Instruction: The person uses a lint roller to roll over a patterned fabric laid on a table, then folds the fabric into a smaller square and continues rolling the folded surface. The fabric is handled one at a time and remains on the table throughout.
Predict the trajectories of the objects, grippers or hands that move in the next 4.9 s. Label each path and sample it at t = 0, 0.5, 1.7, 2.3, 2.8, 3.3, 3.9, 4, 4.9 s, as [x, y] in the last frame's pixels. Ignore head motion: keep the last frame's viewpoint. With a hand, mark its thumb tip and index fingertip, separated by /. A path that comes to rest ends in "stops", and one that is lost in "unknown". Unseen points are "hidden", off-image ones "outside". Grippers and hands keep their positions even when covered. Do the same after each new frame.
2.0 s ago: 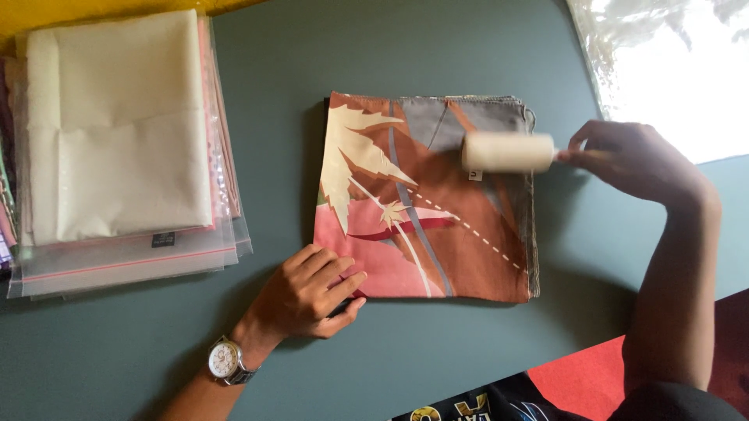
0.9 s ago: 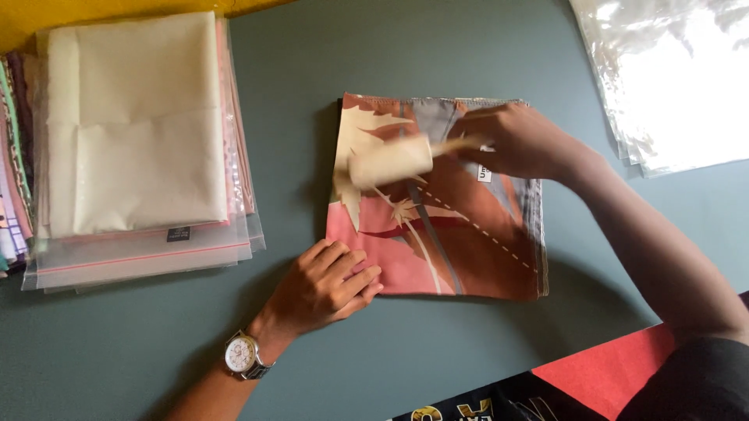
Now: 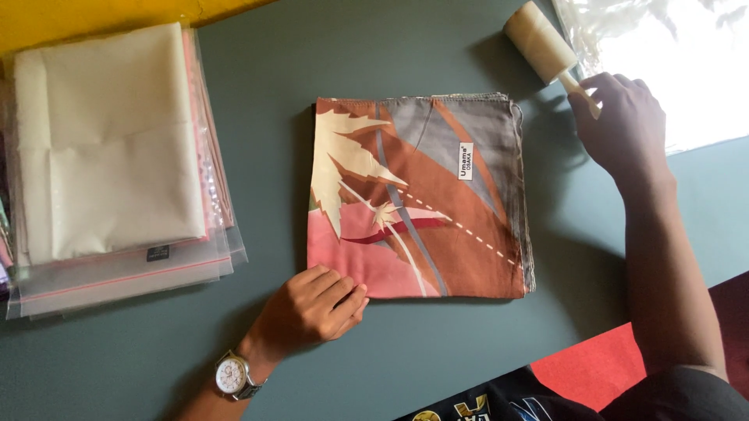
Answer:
patterned folded scarf: [418, 198] [418, 198] [393, 220] [394, 240] stops
cream lint roller: [550, 54] [546, 69] stops
left hand: [362, 290]/[354, 292] [356, 291]/[347, 299] [386, 337]/[366, 356] [306, 240]/[268, 211] [300, 231]/[272, 205] [295, 225]/[262, 193] [292, 225]/[274, 203] [299, 230]/[297, 216] [294, 225]/[296, 194]
right hand: [576, 92]/[585, 92] [477, 150]/[495, 140] [438, 178]/[447, 149] [446, 169]/[467, 149] [455, 164]/[474, 134] [471, 169]/[484, 148] [462, 172]/[456, 157] [461, 172]/[449, 159] [458, 153]/[451, 140]

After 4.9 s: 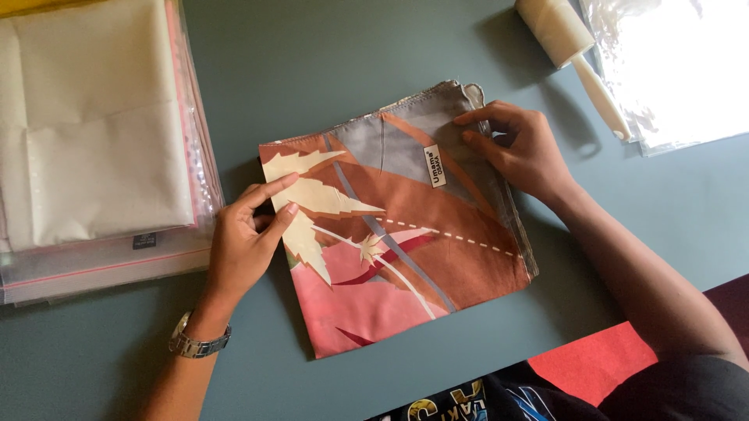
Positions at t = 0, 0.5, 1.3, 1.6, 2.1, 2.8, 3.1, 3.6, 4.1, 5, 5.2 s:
patterned folded scarf: [398, 221] [402, 233] [401, 230] [400, 231] [400, 229] [401, 237] [405, 245] [405, 244] [406, 246] [407, 242] [404, 240]
left hand: [293, 208]/[295, 176] [299, 217]/[302, 190] [304, 212]/[290, 176] [304, 210]/[289, 175] [301, 209]/[287, 176] [297, 204]/[291, 191] [295, 206]/[293, 200] [283, 199]/[280, 176] [301, 215]/[285, 185] [352, 227]/[348, 161] [396, 174]/[362, 116]
right hand: [465, 135]/[459, 120] [478, 154]/[476, 142] [468, 160]/[465, 135] [472, 160]/[466, 136] [466, 159]/[464, 129] [477, 156]/[474, 139] [485, 157]/[489, 150] [478, 145]/[473, 140] [476, 143]/[472, 117] [422, 242]/[427, 161] [435, 248]/[452, 173]

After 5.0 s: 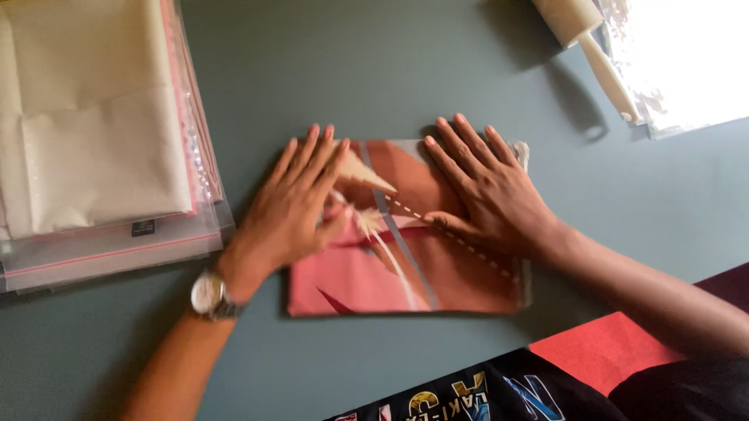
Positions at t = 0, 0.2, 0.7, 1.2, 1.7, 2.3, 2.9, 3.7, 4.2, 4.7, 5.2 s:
patterned folded scarf: [407, 227] [405, 225] [380, 216] [375, 201] [371, 182] [369, 184] [369, 181] [366, 178] stops
cream lint roller: [580, 33] [580, 33] [580, 33] [580, 33] [585, 30] [516, 39] [486, 66] [459, 63] [456, 119] [488, 268] [475, 186]
left hand: [353, 212]/[347, 145] [396, 159]/[362, 100] [443, 160]/[436, 93] [450, 151]/[428, 72] [442, 139]/[412, 46] [437, 140]/[415, 54] [445, 152]/[420, 45] [398, 82]/[386, 14] [387, 86]/[405, 46] [393, 89]/[412, 67] [371, 88]/[409, 53]
right hand: [422, 228]/[427, 145] [435, 233]/[452, 157] [427, 298]/[450, 203] [419, 290]/[430, 203] [565, 81]/[618, 9] [577, 62]/[567, 40] [540, 93]/[530, 69] [517, 77]/[507, 57] [513, 129]/[496, 119] [552, 238]/[517, 236] [551, 187]/[526, 178]

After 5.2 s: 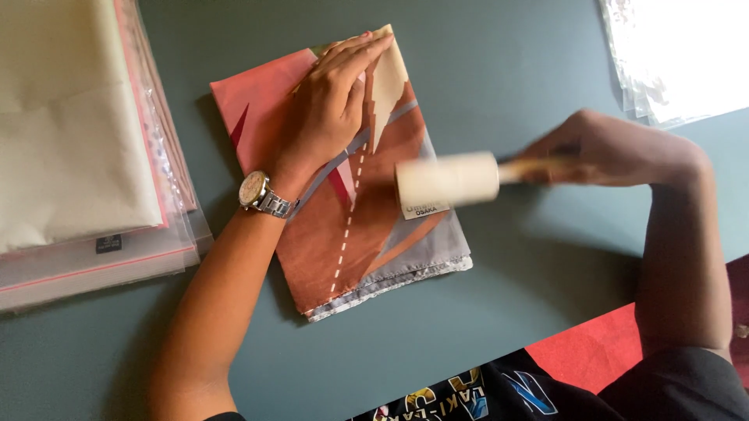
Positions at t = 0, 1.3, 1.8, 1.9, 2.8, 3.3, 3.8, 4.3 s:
patterned folded scarf: [343, 175] [344, 173] [344, 173] [344, 173] [346, 172] [344, 173] [360, 197] [362, 197]
cream lint roller: [463, 179] [463, 180] [461, 164] [464, 154] [456, 86] [467, 52] [465, 102] [482, 69]
left hand: [350, 75]/[391, 34] [369, 75]/[394, 36] [370, 75]/[393, 37] [371, 76]/[394, 38] [369, 99]/[364, 1] [372, 106]/[382, 72] [427, 146]/[424, 161] [403, 108]/[395, 121]
right hand: [543, 178]/[517, 167] [537, 172]/[515, 177] [531, 166]/[520, 174] [525, 154]/[521, 168] [520, 93]/[512, 80] [526, 76]/[531, 65] [533, 101]/[523, 90] [544, 79]/[553, 67]

